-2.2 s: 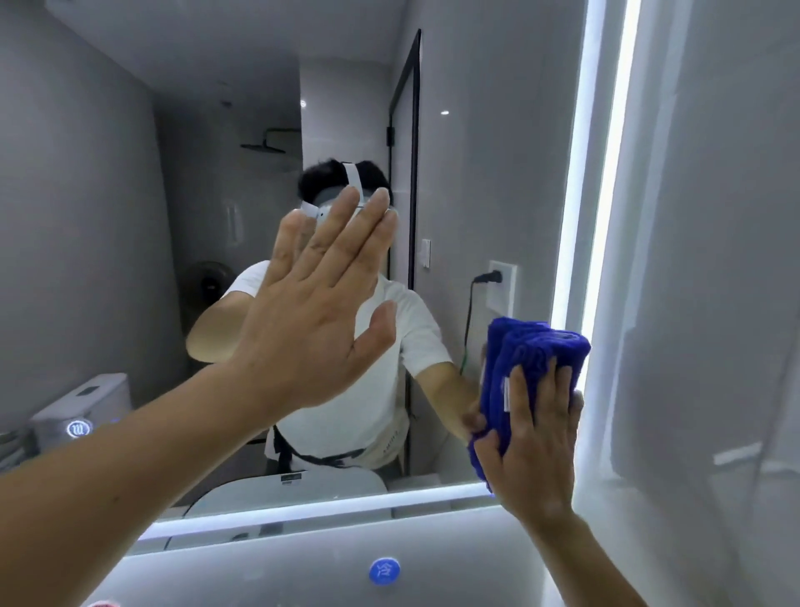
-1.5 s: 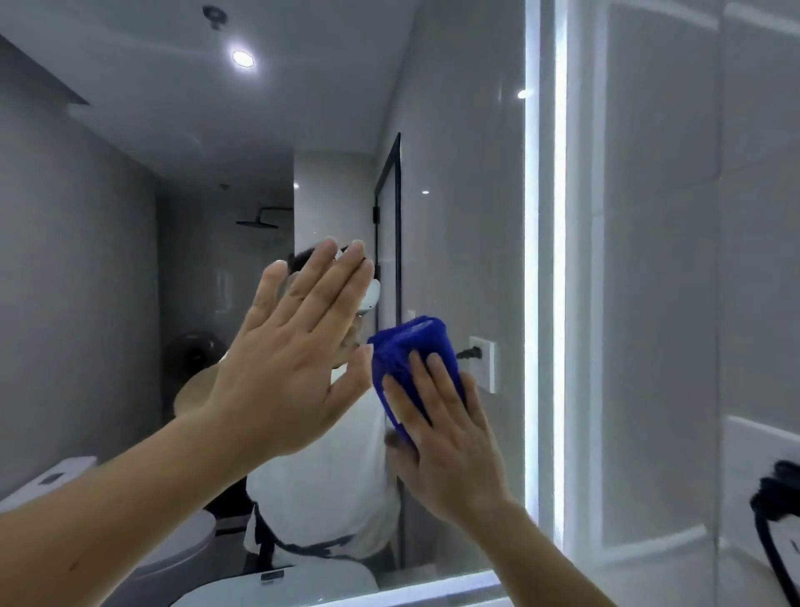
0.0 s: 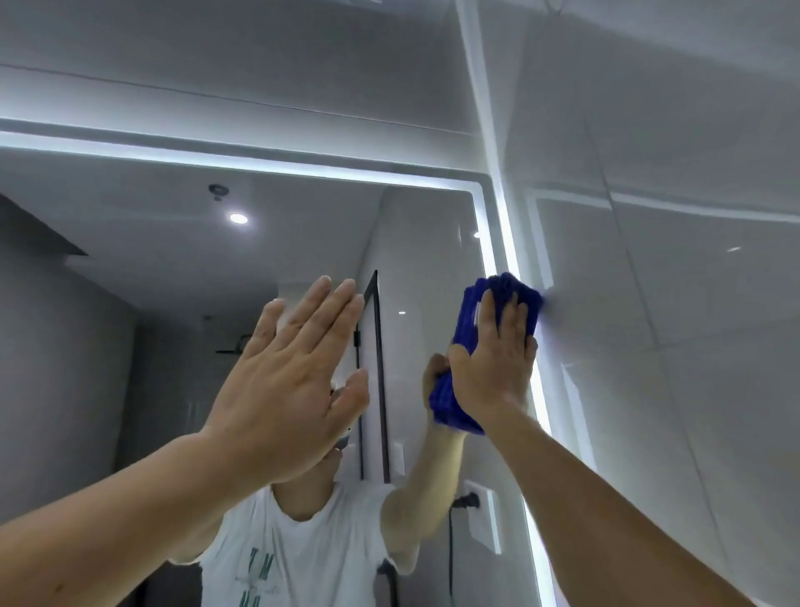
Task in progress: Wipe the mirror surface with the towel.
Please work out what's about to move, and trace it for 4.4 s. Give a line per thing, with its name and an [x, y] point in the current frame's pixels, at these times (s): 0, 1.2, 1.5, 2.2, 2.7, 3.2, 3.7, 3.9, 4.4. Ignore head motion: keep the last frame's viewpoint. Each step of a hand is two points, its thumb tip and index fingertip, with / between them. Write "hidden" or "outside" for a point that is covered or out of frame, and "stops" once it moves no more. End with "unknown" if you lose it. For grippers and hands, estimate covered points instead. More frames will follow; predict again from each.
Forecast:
blue folded towel: [485, 350] [397, 226] [349, 220] [311, 261] [352, 312] [481, 265] [358, 403] [376, 294] [316, 383]
left hand: [360, 362]/[352, 301] [331, 254]/[315, 183] [310, 256]/[294, 186] [296, 245]/[276, 173] [299, 275]/[285, 203] [285, 314]/[274, 241] [313, 331]/[299, 261] [257, 330]/[244, 255] [201, 338]/[194, 259]
right hand: [458, 342]/[491, 289] [384, 231]/[368, 169] [329, 218]/[317, 153] [268, 279]/[242, 218] [338, 354]/[307, 287] [460, 275]/[467, 217] [379, 438]/[324, 402] [362, 317]/[353, 249] [334, 422]/[276, 380]

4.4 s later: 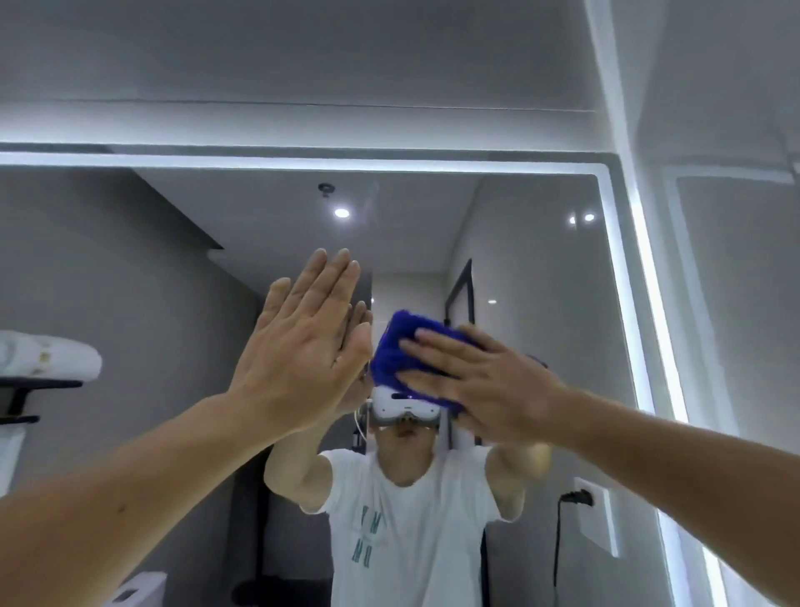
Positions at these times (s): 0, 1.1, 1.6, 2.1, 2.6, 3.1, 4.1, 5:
blue folded towel: [438, 365] [406, 297] [371, 214] [390, 273] [415, 253] [380, 199] [403, 494] outside
left hand: [361, 320]/[351, 254] [429, 318]/[403, 266] [389, 216]/[378, 161] [396, 297]/[398, 247] [422, 275]/[430, 220] [400, 210]/[392, 159] [419, 549]/[437, 478] outside
right hand: [453, 402]/[404, 360] [432, 260]/[401, 263] [469, 298]/[461, 255] [472, 290]/[470, 246] [492, 296]/[490, 252] [528, 306]/[529, 265] [539, 437]/[540, 377] outside/[527, 531]

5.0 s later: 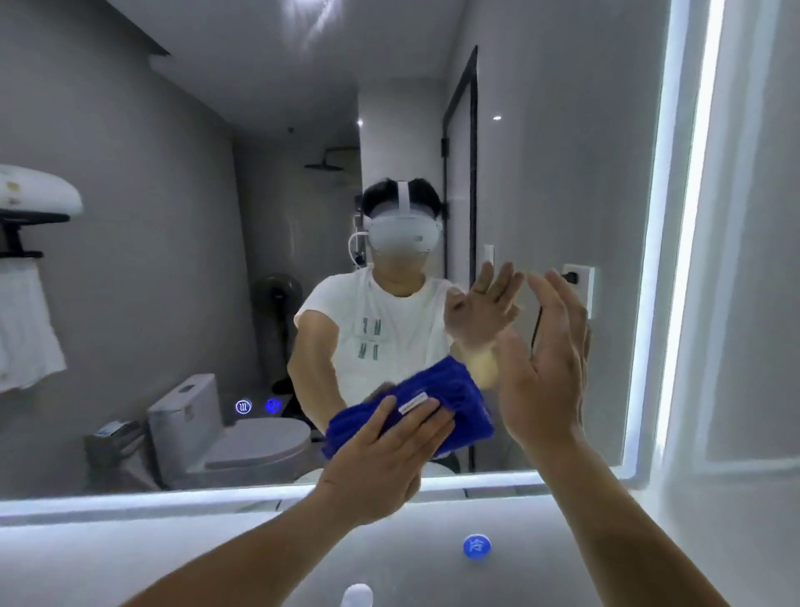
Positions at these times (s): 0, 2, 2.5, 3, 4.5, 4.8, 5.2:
blue folded towel: [412, 417] [309, 448] [332, 449] [259, 448] [157, 333] [165, 330] [292, 309]
left hand: [417, 456]/[443, 411] [308, 487]/[341, 447] [329, 481]/[364, 443] [261, 482]/[283, 443] [184, 336]/[135, 302] [199, 324]/[148, 297] [335, 313]/[286, 272]
right hand: [509, 331]/[524, 276] [440, 415]/[454, 355] [427, 414]/[443, 355] [399, 411]/[407, 350] [352, 375]/[365, 316] [347, 385]/[347, 323] [399, 377]/[409, 319]

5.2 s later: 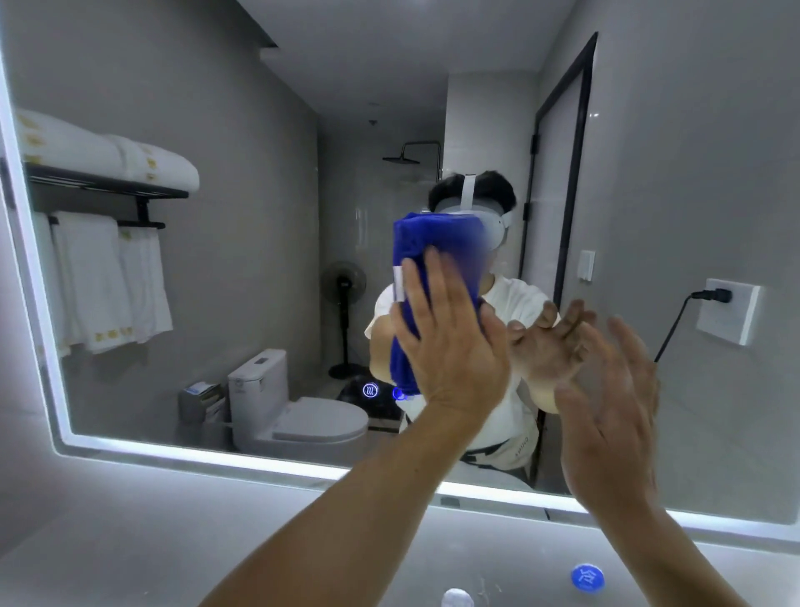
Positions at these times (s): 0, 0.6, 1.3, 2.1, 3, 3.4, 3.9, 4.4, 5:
blue folded towel: [438, 298] [296, 294] [337, 267] [339, 185] [331, 101] [443, 248] [458, 218] [457, 16] [542, 90]
left hand: [480, 306]/[438, 259] [322, 300]/[282, 258] [366, 277]/[336, 225] [364, 203]/[336, 144] [364, 109]/[321, 55] [465, 292]/[473, 231] [488, 253]/[489, 184] [488, 43]/outside [535, 138]/[586, 79]
right hand: [568, 384]/[579, 322] [523, 367]/[533, 310] [531, 395]/[537, 336] [557, 393]/[565, 338] [547, 407]/[544, 347] [569, 378]/[581, 321] [594, 303]/[624, 238] [640, 274]/[671, 202] [675, 110]/[707, 31]

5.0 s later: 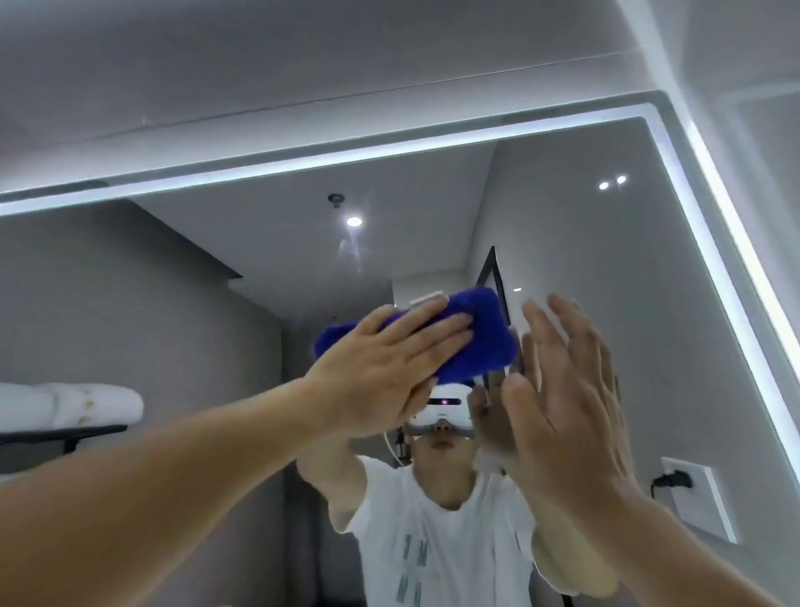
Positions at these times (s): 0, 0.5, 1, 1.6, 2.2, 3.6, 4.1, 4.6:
blue folded towel: [422, 340] [387, 318] [279, 182] [385, 200] [242, 246] [315, 259] [364, 454] [302, 394]
left hand: [428, 379]/[456, 330] [430, 346]/[433, 295] [295, 172]/[272, 134] [414, 178]/[386, 135] [264, 230]/[220, 181] [349, 271]/[317, 194] [373, 500]/[395, 400] [331, 419]/[317, 330]
right hand: [518, 372]/[523, 305] [440, 226]/[450, 165] [384, 187]/[393, 120] [450, 179]/[454, 111] [366, 230]/[372, 167] [391, 279]/[394, 216] [416, 325]/[415, 264] [428, 309]/[431, 245]

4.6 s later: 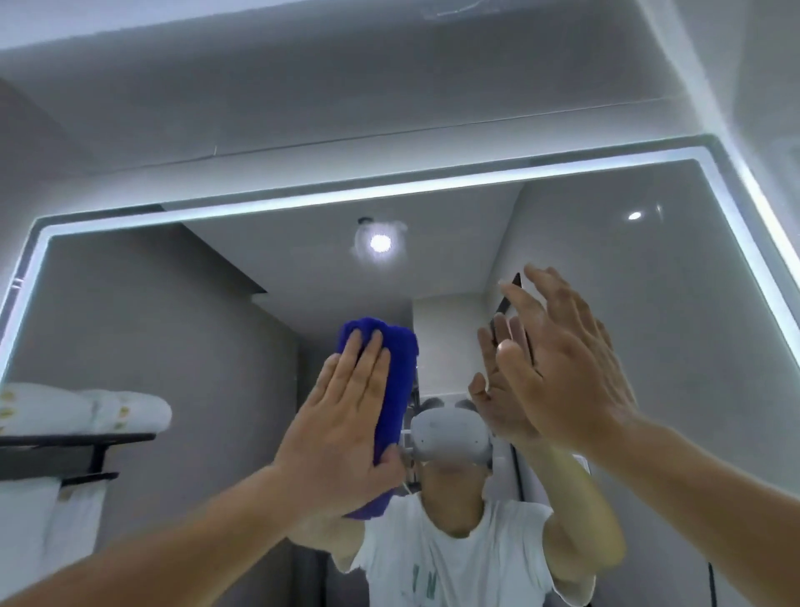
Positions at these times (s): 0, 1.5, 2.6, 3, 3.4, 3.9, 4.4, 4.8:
blue folded towel: [369, 415] [454, 461] [421, 478] [384, 561] [251, 477] [287, 388] [331, 397] [326, 240]
left hand: [395, 442]/[384, 353] [496, 523]/[472, 414] [424, 529]/[452, 435] outside/[400, 520] [288, 514]/[250, 425] [300, 425]/[304, 339] [356, 431]/[348, 342] [363, 243]/[330, 182]
right hand: [508, 339]/[504, 278] [514, 331]/[511, 272] [545, 535]/[538, 452] [481, 575]/[479, 479] [456, 583]/[466, 489] [373, 523]/[399, 433] [405, 441]/[419, 363] [412, 414]/[426, 336]

